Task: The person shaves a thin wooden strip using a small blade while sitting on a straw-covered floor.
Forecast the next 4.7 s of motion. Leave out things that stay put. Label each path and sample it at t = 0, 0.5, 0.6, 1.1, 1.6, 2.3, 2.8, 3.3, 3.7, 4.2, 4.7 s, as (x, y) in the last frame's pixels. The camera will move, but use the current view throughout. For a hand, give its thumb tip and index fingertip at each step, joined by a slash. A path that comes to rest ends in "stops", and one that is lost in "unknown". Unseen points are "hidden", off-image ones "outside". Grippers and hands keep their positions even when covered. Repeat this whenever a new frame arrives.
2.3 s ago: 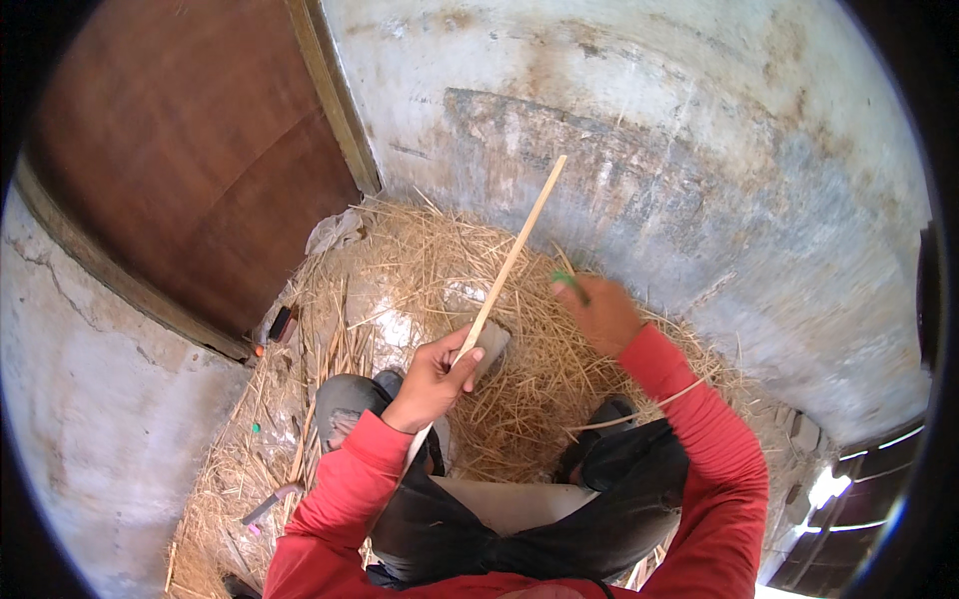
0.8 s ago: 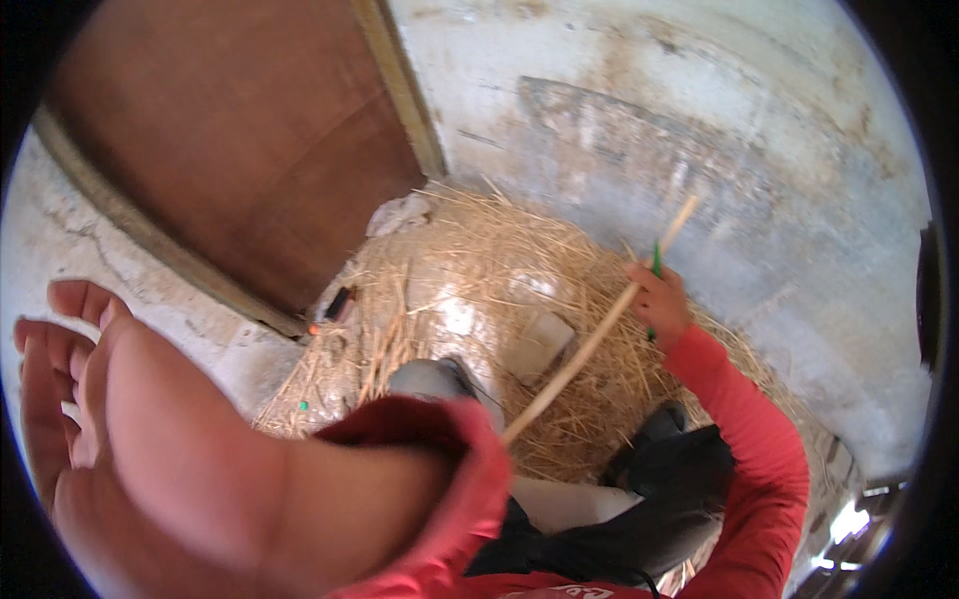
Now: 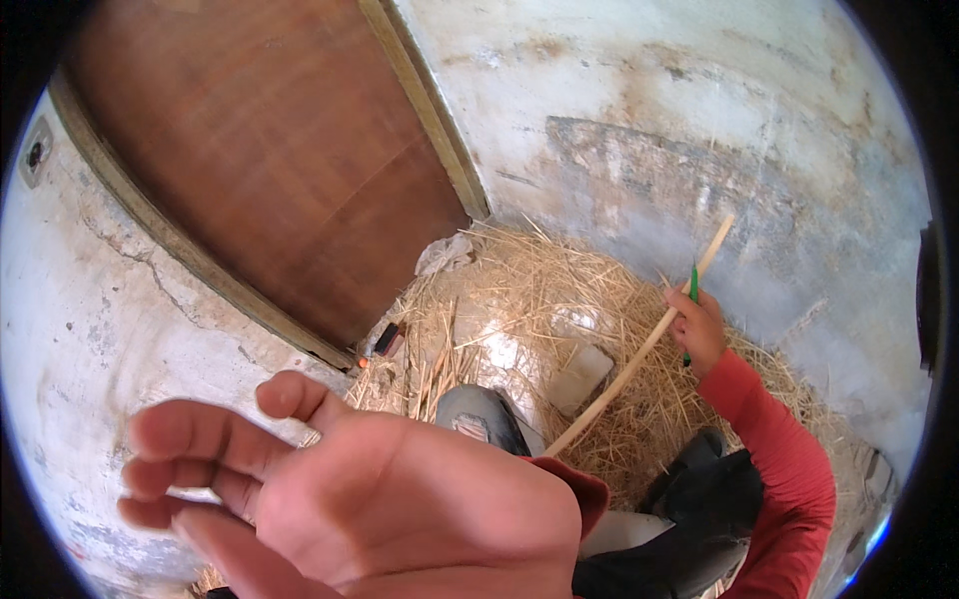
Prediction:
thin wooden strip: (617, 385) (607, 389) (607, 386) (598, 355) (597, 381) (601, 349) (619, 392) (593, 349) (581, 361) (589, 389) (586, 366)
green utility knife: (692, 304) (688, 303) (687, 299) (661, 307) (699, 271) (632, 341) (750, 271) (649, 326) (612, 352) (764, 267) (647, 328)
left hand: (194, 552)/(80, 512) (597, 388)/(494, 325) (618, 331)/(599, 274) (605, 366)/(610, 341) (588, 402)/(593, 380) (605, 362)/(613, 335) (598, 418)/(612, 395) (595, 360)/(609, 341) (592, 370)/(603, 345) (593, 406)/(605, 382) (593, 372)/(597, 357)
right hand: (671, 292)/(666, 299) (666, 291)/(664, 300) (664, 286)/(662, 297) (649, 308)/(653, 319) (691, 272)/(698, 289) (625, 346)/(628, 347) (742, 267)/(747, 280) (637, 333)/(649, 330) (604, 358)/(613, 346) (760, 263)/(763, 282) (634, 334)/(647, 332)

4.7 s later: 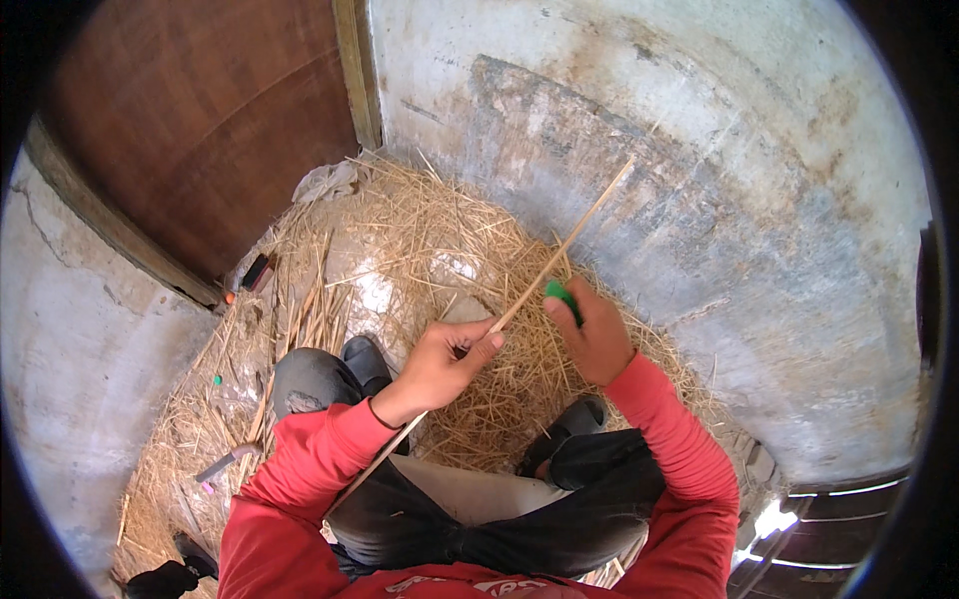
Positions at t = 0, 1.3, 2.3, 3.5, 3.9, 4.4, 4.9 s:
thin wooden strip: (491, 331) (500, 365) (482, 339) (494, 329) (475, 317) (496, 327) (475, 313)
green utility knife: (563, 299) (707, 261) (555, 280) (531, 340) (560, 326) (531, 333) (549, 329)
left hand: (500, 339)/(503, 321) (499, 379)/(504, 363) (489, 353)/(486, 346) (508, 347)/(511, 344) (492, 327)/(483, 337) (514, 342)/(519, 342) (490, 326)/(496, 320)
right hand: (551, 304)/(561, 303) (703, 257)/(692, 277) (553, 288)/(557, 285) (522, 356)/(533, 339) (548, 336)/(559, 326) (522, 348)/(535, 331) (539, 341)/(548, 330)

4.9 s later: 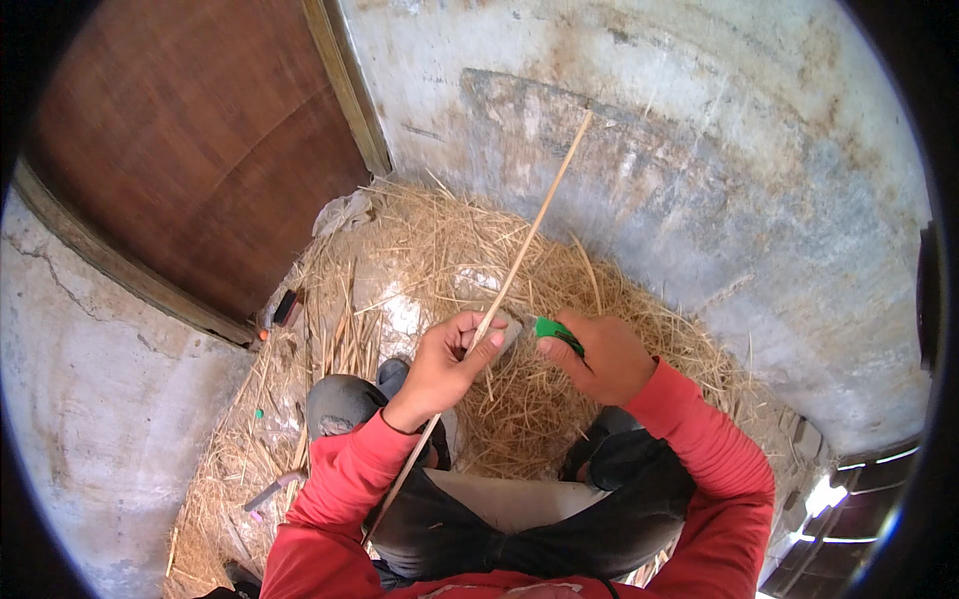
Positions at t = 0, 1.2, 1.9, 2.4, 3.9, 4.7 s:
thin wooden strip: (482, 326) (526, 376) (502, 341) (514, 373) (490, 331) (484, 353)
green utility knife: (557, 332) (676, 239) (527, 341) (646, 241) (536, 328) (566, 259)
left hand: (498, 337)/(505, 331) (520, 395)/(535, 376) (507, 355)/(525, 342) (521, 384)/(530, 363) (499, 343)/(506, 320) (489, 367)/(498, 350)
right hand: (547, 346)/(558, 333) (669, 238)/(667, 248) (524, 345)/(536, 341) (643, 239)/(646, 261) (525, 337)/(538, 341) (567, 265)/(573, 276)

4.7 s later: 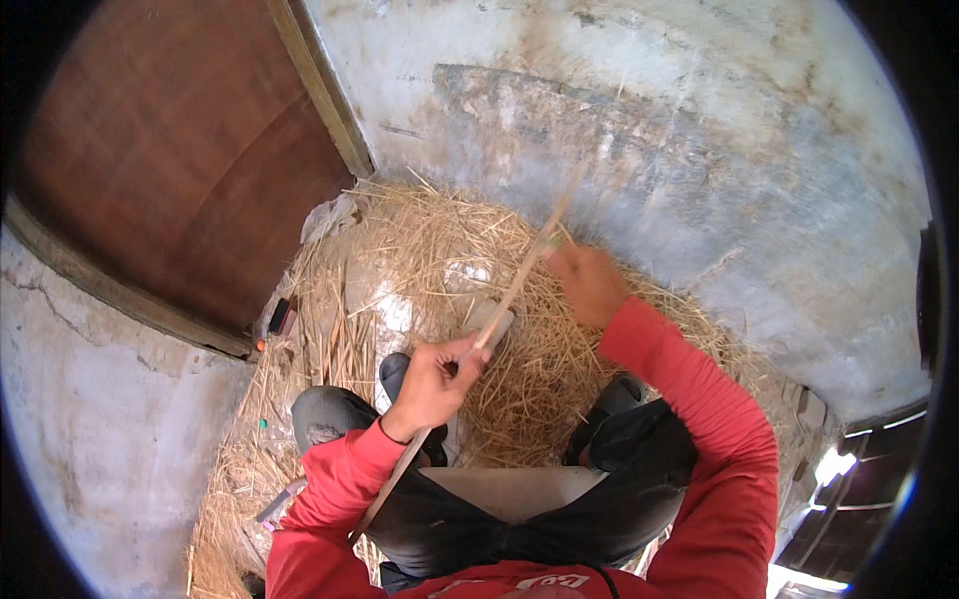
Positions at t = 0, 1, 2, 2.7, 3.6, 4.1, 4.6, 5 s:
thin wooden strip: (479, 343) (498, 324) (514, 334) (534, 356) (523, 335) (526, 325) (504, 324) (520, 345)
green utility knife: (556, 244) (528, 314) (664, 212) (684, 225) (673, 234) (610, 239) (544, 304) (677, 222)
left hand: (485, 357)/(493, 339) (503, 327)/(520, 324) (508, 358)/(524, 351) (527, 372)/(546, 365) (510, 342)/(535, 351) (518, 346)/(533, 321) (505, 341)/(517, 312) (510, 380)/(528, 353)
right hand: (557, 250)/(565, 261) (526, 314)/(550, 312) (662, 209)/(662, 223) (668, 190)/(668, 197) (652, 221)/(646, 224) (586, 239)/(584, 253) (537, 310)/(558, 317) (675, 213)/(671, 230)

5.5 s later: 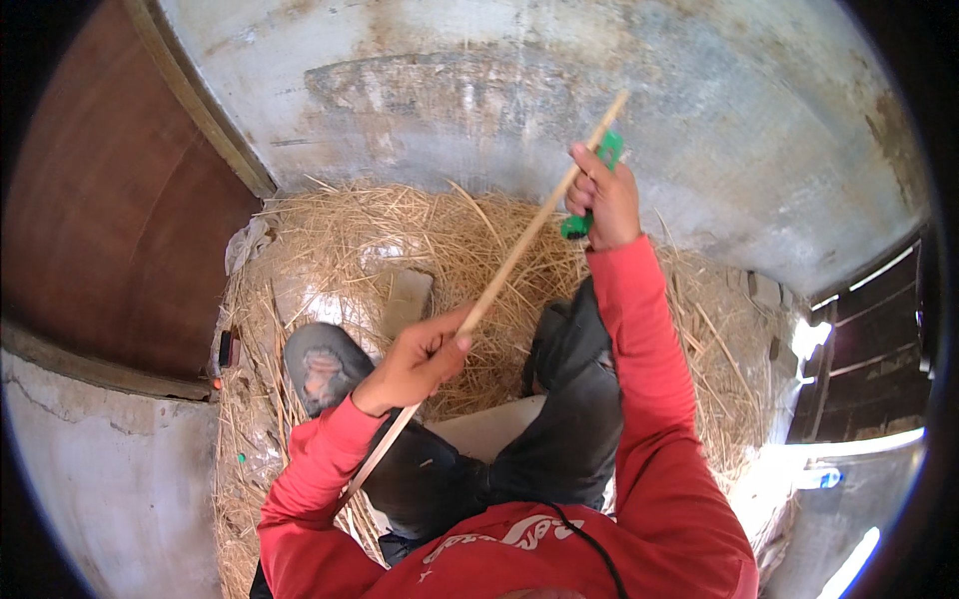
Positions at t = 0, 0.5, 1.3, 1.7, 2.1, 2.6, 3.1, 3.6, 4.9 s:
thin wooden strip: (482, 305) (489, 407) (493, 403) (508, 395) (504, 393) (434, 280) (180, 364) (382, 410) (487, 419)
green utility knife: (595, 183) (624, 378) (555, 371) (575, 372) (540, 385) (564, 390) (516, 397) (612, 331) (508, 407)
left hand: (466, 348)/(481, 310) (399, 471)/(400, 450) (411, 468)/(413, 444) (418, 461)/(428, 432) (418, 459)/(430, 430) (402, 435)/(410, 407) (404, 402)/(411, 380) (331, 435)/(315, 418) (477, 440)/(476, 423)
right hand: (585, 146)/(584, 165) (633, 351)/(621, 364) (546, 384)/(549, 393) (575, 373)/(568, 388) (537, 388)/(542, 400) (540, 393)/(537, 394) (486, 402)/(492, 378) (587, 335)/(587, 324) (501, 419)/(525, 415)

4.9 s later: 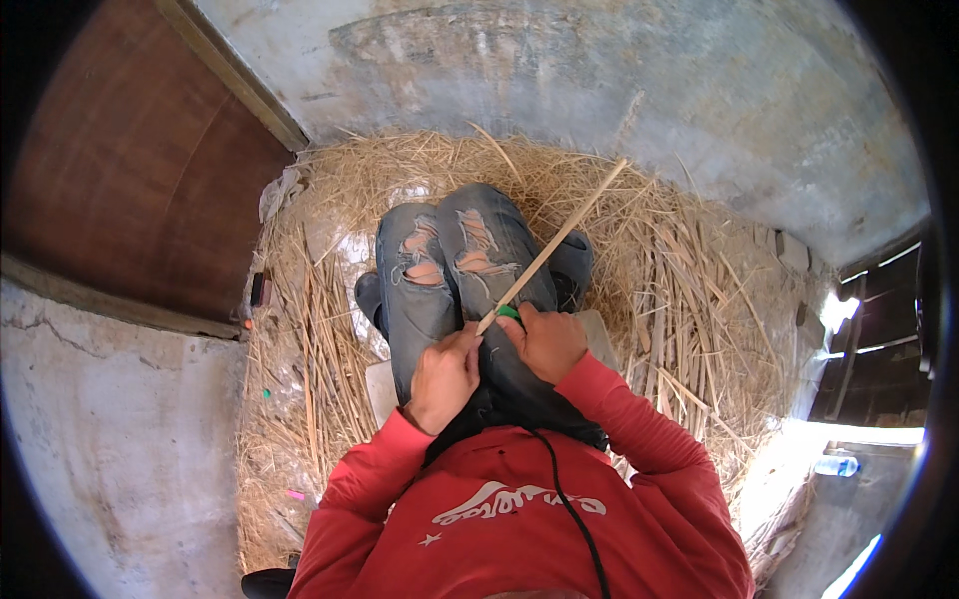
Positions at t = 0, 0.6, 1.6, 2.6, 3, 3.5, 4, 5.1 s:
thin wooden strip: (487, 322) (436, 385) (460, 328) (504, 299) (504, 295) (476, 345) (463, 378) (495, 309)
green utility knife: (509, 313) hidden (640, 211) (533, 294) (518, 304) (526, 298) hidden (524, 294)
left hand: (476, 342)/(476, 326) (391, 445)/(390, 430) (440, 370)/(435, 357) (490, 326)/(493, 324) (487, 330)/(489, 325) (454, 389)/(453, 376) (410, 445)/(410, 435) (485, 335)/(484, 320)
right hand: (501, 323)/(527, 324) (594, 253)/(605, 258) (622, 199)/(618, 201) (528, 304)/(549, 306) (515, 312)/(539, 314) (518, 307)/(539, 308) (630, 212)/(635, 217) (518, 301)/(540, 306)

